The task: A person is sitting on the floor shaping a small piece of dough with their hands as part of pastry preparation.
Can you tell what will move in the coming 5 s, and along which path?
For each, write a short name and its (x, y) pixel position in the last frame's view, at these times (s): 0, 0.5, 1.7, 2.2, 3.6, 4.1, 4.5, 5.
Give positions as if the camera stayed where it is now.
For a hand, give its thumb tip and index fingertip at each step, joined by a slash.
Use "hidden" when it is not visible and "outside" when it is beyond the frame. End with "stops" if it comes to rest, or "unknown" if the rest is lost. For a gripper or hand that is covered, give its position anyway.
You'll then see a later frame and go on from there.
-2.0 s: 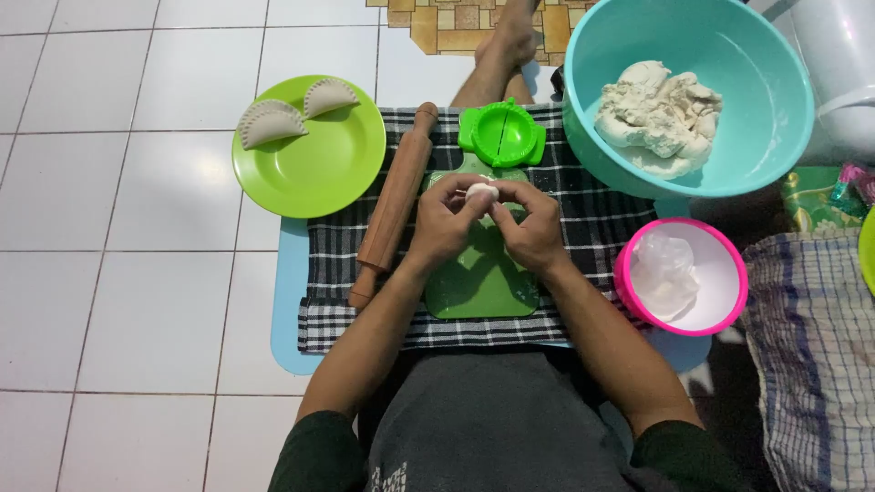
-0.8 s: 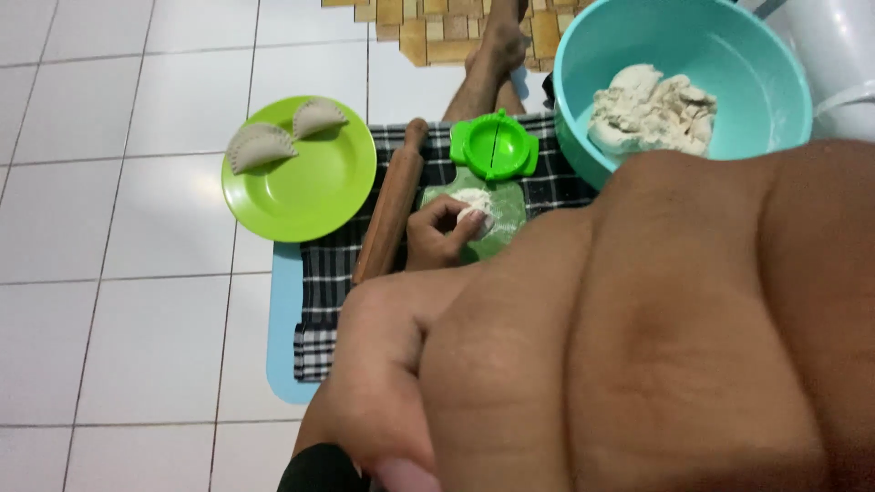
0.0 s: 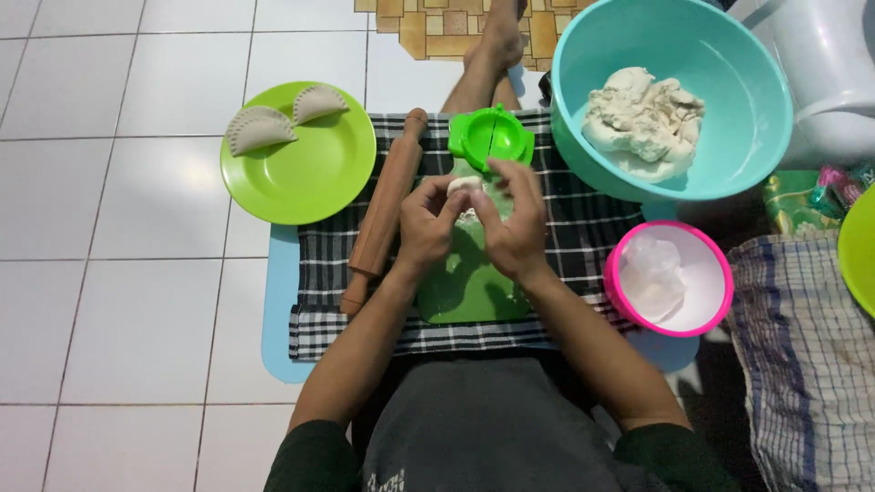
small piece of white dough: (465, 189) (475, 193) (474, 205) (479, 209) (482, 202) (481, 199) (485, 189) (471, 203)
left hand: (466, 187)/(465, 180) (478, 195)/(482, 191) (477, 194)/(477, 194) (482, 196)/(484, 204) (477, 190)/(477, 192) (480, 200)/(475, 185) (485, 212)/(478, 185) (483, 198)/(486, 186)
right hand: (477, 189)/(488, 162) (482, 196)/(484, 200) (483, 193)/(479, 207) (484, 197)/(483, 189) (487, 202)/(485, 199) (489, 195)/(486, 187) (482, 197)/(486, 176) (470, 211)/(466, 188)

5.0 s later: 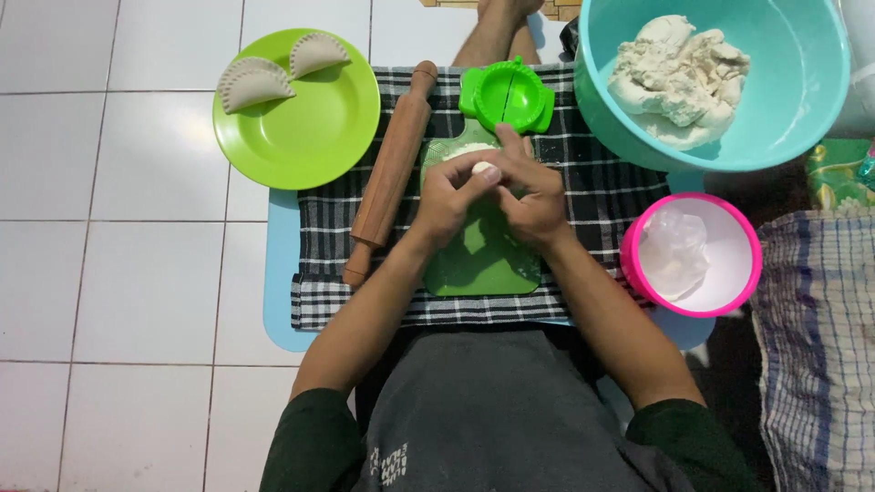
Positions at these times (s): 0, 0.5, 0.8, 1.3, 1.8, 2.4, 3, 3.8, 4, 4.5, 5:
left hand: (497, 166)/(500, 152) (493, 171)/(501, 168) (491, 168)/(496, 161) (485, 160)/(485, 153) (491, 163)/(488, 146) (483, 160)/(480, 153) (500, 168)/(500, 156) (494, 166)/(491, 169) (501, 168)/(497, 170) (494, 160)/(493, 157) (497, 161)/(494, 147)
right hand: (483, 180)/(479, 154) (473, 197)/(474, 166) (476, 195)/(491, 146) (484, 183)/(488, 152) (500, 165)/(500, 152) (498, 166)/(497, 155) (500, 168)/(501, 156) (497, 171)/(494, 168) (505, 163)/(497, 170) (502, 171)/(487, 163) (503, 168)/(505, 153)

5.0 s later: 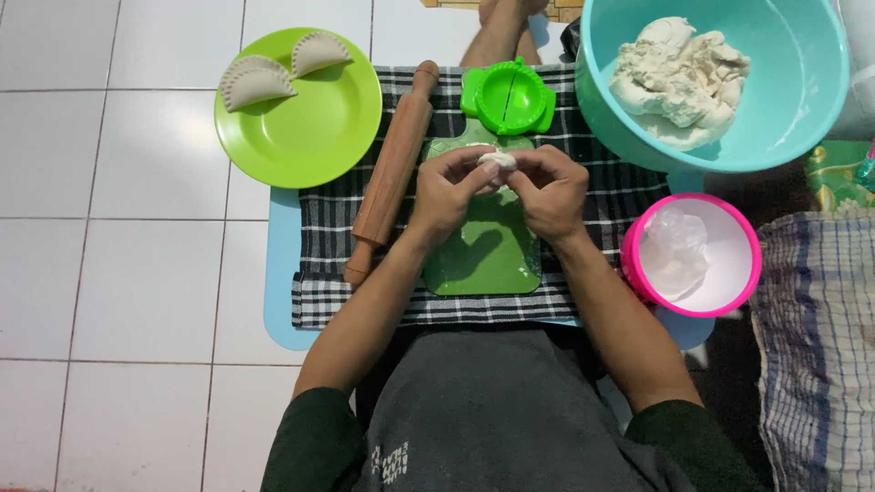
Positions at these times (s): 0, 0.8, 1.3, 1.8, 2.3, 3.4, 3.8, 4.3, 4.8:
small piece of white dough: (498, 163) (490, 164) (499, 164) (500, 160) (489, 174) (494, 164) (497, 165) (497, 181) (503, 168)
left hand: (498, 160)/(496, 147) (495, 163)/(487, 152) (485, 159)/(484, 148) (484, 163)/(504, 180) (506, 169)/(512, 160) (498, 162)/(500, 149) (506, 169)/(501, 151) (494, 165)/(494, 162) (506, 173)/(508, 159)
right hand: (504, 168)/(507, 153) (497, 176)/(497, 161) (501, 168)/(507, 151) (494, 177)/(506, 151) (489, 181)/(487, 157) (494, 181)/(504, 144) (503, 162)/(502, 148) (502, 166)/(508, 152) (504, 172)/(510, 153)

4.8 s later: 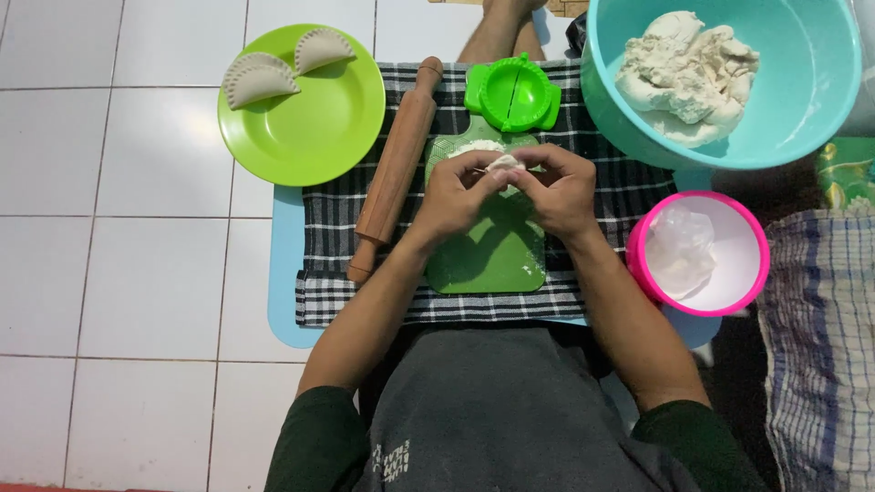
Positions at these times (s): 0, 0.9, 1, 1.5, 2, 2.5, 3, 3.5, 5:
small piece of white dough: (506, 165) (512, 172) (514, 166) (507, 162) (500, 167) (494, 176) (508, 174) (505, 184) (501, 173)
left hand: (509, 170)/(511, 156) (519, 161)/(519, 166) (516, 154)/(517, 159) (501, 152)/(501, 148) (500, 158)/(499, 160) (503, 169)/(494, 177) (502, 161)/(496, 181) (508, 173)/(497, 185) (501, 161)/(501, 161)
right hand: (507, 169)/(513, 150) (505, 181)/(508, 150) (509, 173)/(511, 149) (516, 159)/(516, 150) (512, 162)/(505, 157) (498, 180)/(497, 182) (500, 184)/(503, 191) (516, 171)/(519, 199) (509, 170)/(502, 170)

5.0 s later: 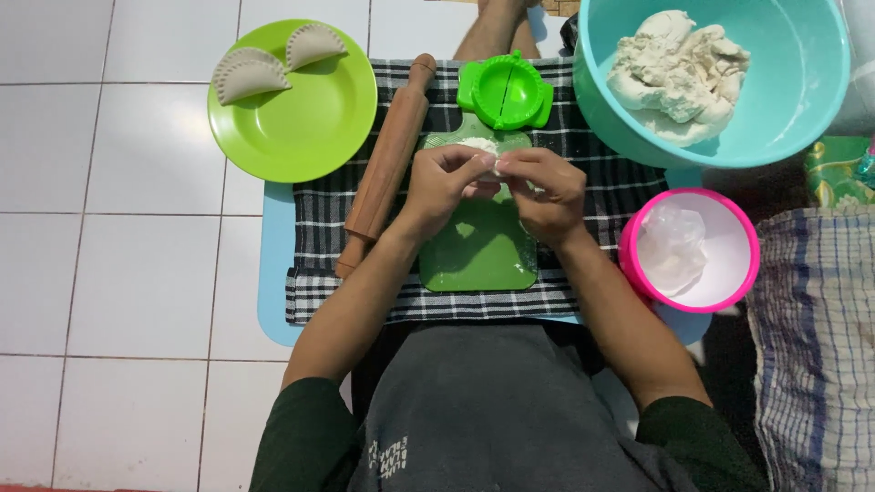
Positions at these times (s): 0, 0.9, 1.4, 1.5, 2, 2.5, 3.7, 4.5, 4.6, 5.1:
small piece of white dough: (494, 169) (506, 156) (486, 171) (488, 171) (491, 186) (487, 185) (495, 167) stops
left hand: (493, 157)/(493, 157) (508, 181)/(502, 148) (505, 168)/(509, 159) (507, 171)/(511, 162) (519, 186)/(521, 184) (518, 175)/(514, 181) (502, 164)/(501, 156) (493, 157)/(491, 148) (498, 162)/(494, 153) (491, 154)/(492, 155)
right hand: (501, 166)/(494, 166) (504, 174)/(514, 144) (487, 185)/(490, 156) (488, 187)/(492, 155) (484, 191)/(483, 171) (479, 196)/(485, 170) (487, 189)/(498, 153) (495, 171)/(498, 154) (493, 172)/(494, 158) (474, 194)/(499, 144)

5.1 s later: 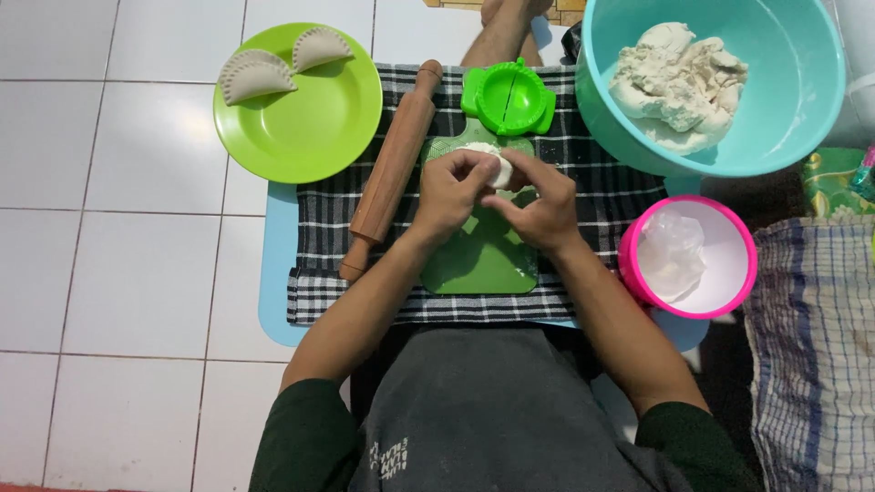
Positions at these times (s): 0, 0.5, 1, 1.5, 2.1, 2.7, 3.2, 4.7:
left hand: (494, 159)/(495, 161) (507, 170)/(507, 182) (504, 167)/(493, 144) (499, 165)/(501, 166) (512, 176)/(503, 178) (504, 170)/(489, 188) (504, 175)/(494, 164) (498, 176)/(497, 158)
right hand: (477, 198)/(503, 150) (501, 192)/(505, 157) (509, 168)/(505, 155) (516, 166)/(505, 169) (510, 170)/(501, 180) (496, 178)/(499, 164) (510, 173)/(505, 163) (511, 172)/(515, 160)

